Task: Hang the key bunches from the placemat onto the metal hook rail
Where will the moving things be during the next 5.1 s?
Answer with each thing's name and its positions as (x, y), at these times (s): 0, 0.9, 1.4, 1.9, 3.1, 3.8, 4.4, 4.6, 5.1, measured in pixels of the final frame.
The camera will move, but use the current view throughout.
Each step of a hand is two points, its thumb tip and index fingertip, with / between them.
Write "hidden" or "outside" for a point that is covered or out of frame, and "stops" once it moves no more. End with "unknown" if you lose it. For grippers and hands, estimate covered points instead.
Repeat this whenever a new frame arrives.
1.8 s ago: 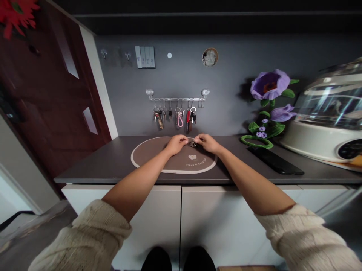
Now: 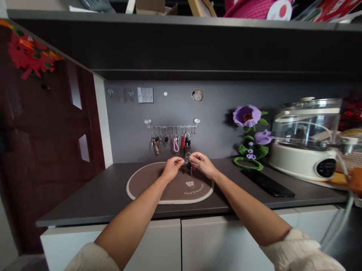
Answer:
key bunch with black fob and large ring: (188, 162) (194, 139) (193, 142) stops
key with red tag: (194, 167) (194, 167) (194, 167) (194, 167) (192, 167) (191, 168) (191, 168) (191, 165) (196, 157)
right hand: (191, 156)/(191, 158) (194, 134)/(195, 133) (192, 136)/(194, 136) (193, 138)/(193, 139) (195, 162)/(193, 163) (192, 166)/(191, 167) (189, 161)/(191, 163) (191, 159)/(192, 159) (197, 152)/(197, 153)

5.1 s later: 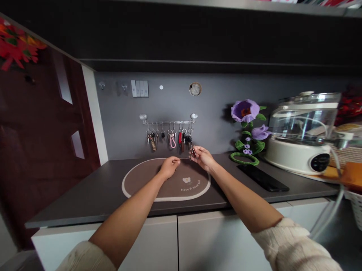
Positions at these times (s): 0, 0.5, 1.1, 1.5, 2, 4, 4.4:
key bunch with black fob and large ring: (189, 140) (189, 140) (189, 140) (189, 140) (189, 140) (188, 135) (191, 131)
key with red tag: (193, 154) (195, 137) (195, 133) (195, 136) (194, 135) (191, 133) (194, 130)
key bunch with wooden charm: (153, 143) (153, 143) (153, 143) (153, 143) (153, 143) (157, 138) (159, 135)
bunch of silver keys: (148, 139) (148, 139) (148, 139) (148, 139) (148, 139) (152, 135) (151, 130)
small black-headed key: (157, 137) (157, 137) (157, 137) (157, 137) (157, 137) (158, 135) (157, 129)
key with round black fob: (163, 135) (163, 135) (163, 135) (163, 135) (163, 135) (162, 134) (161, 128)
bunch of black-headed keys: (185, 138) (185, 138) (185, 138) (185, 138) (185, 138) (184, 135) (187, 131)
left hand: (180, 161)/(181, 162) (179, 162)/(180, 163) (180, 161)/(180, 163) (179, 161)/(180, 162) (177, 156)/(174, 151) (164, 133)/(153, 132) (160, 126)/(154, 127)
right hand: (194, 148)/(194, 149) (197, 132)/(197, 132) (196, 128)/(195, 128) (195, 131)/(194, 132) (192, 142)/(193, 139) (179, 134)/(193, 130) (183, 130)/(194, 127)

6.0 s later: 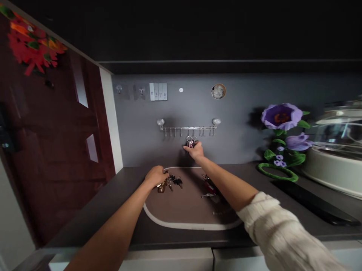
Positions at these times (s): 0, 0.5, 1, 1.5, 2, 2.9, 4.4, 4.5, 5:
key bunch with wooden charm: (161, 187) (161, 187) (161, 187) (161, 187) (161, 187) (161, 182) (166, 184) (170, 183) (169, 179)
key bunch with pink loop strap: (191, 143) (194, 132) (195, 184) stops
left hand: (168, 174)/(165, 175) (170, 171)/(164, 174) (171, 166)/(169, 165) (169, 140)/(167, 161) (164, 152)/(162, 171) (164, 169)/(166, 171) (167, 167)/(168, 166) (167, 166)/(168, 166) (165, 160)/(165, 160)
right hand: (185, 146)/(194, 143) (191, 132)/(193, 133) (189, 181)/(196, 183) (215, 143)/(218, 164) (211, 148)/(212, 167) (171, 171)/(170, 171) (168, 165)/(168, 165) (169, 164)/(168, 164) (168, 161)/(168, 162)

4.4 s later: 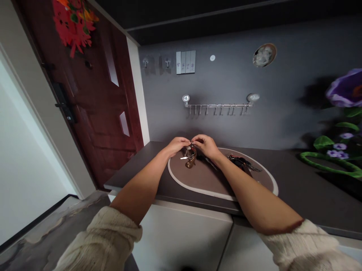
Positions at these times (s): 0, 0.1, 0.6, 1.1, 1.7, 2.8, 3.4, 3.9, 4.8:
key bunch with wooden charm: (191, 158) (194, 158) (193, 155) (192, 152) (191, 128) hidden (192, 127) stops
left hand: (191, 144)/(192, 144) (191, 143)/(192, 143) (189, 138)/(189, 138) (191, 135)/(190, 135) (180, 132)/(181, 137) (181, 134)/(182, 137) (188, 143)/(189, 144) (193, 155)/(192, 155) (192, 150)/(192, 150)
right hand: (193, 142)/(192, 142) (193, 142)/(192, 142) (193, 138)/(192, 139) (193, 137)/(194, 138) (194, 117)/(193, 117) unknown

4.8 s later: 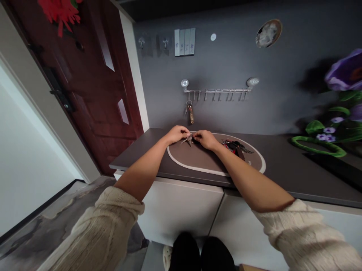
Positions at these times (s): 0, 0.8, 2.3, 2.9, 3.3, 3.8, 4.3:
bunch of silver keys: (189, 139) (191, 133) (196, 108) stops
left hand: (191, 135)/(191, 135) (190, 127)/(190, 127) (188, 127)/(188, 129) (187, 126)/(187, 128) (186, 127)/(186, 129) (189, 132)/(188, 132) (190, 141)/(189, 141)
right hand: (194, 138)/(191, 138) (193, 129)/(192, 129) (199, 103)/(199, 101) (196, 102)/(196, 101) (197, 105)/(197, 104) (197, 109)/(198, 107) (198, 121)/(199, 118)

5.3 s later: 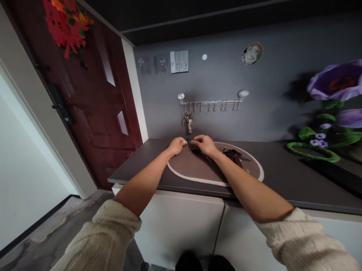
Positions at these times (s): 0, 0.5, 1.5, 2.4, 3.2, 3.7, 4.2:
small black-headed key: (190, 142) (189, 140) (191, 137) (197, 138) (197, 115) stops
right hand: (195, 143)/(193, 140) (189, 142)/(190, 139) (194, 135)/(193, 135) (200, 133)/(198, 133) (199, 110)/(197, 110) (199, 110)/(196, 109) (200, 113)/(196, 112)

